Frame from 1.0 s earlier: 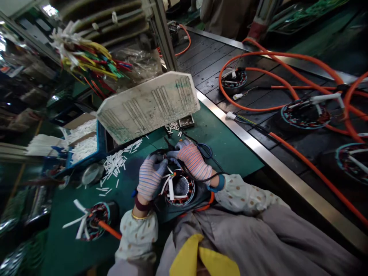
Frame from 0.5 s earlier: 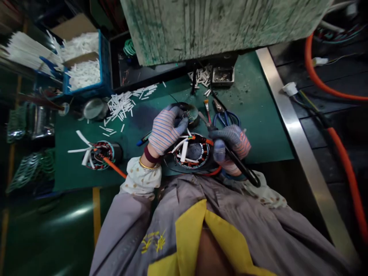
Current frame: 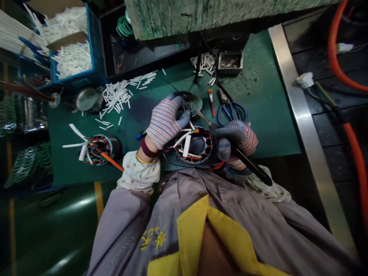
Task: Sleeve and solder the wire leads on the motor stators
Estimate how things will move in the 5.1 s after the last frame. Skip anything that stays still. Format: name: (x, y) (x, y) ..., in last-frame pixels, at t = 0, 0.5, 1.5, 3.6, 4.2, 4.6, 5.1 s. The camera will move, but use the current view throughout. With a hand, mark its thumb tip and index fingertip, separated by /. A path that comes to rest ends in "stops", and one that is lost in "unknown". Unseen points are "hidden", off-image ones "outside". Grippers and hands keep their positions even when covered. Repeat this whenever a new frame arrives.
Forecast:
black-handled soldering iron: (223, 138) (224, 138) (221, 138) hidden (230, 134) (224, 138) (210, 115)
thin solder wire: (177, 90) (175, 90) (171, 90) (169, 88) (174, 86) (178, 83) (175, 86)

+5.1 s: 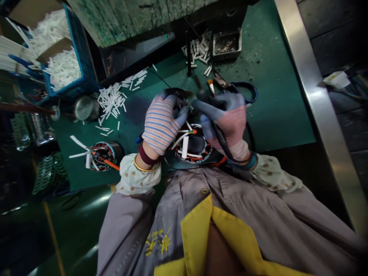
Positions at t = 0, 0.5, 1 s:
black-handled soldering iron: (208, 110) (202, 106) (225, 128)
right hand: (199, 119)/(194, 106) (194, 112)/(188, 102) (202, 134)/(201, 129)

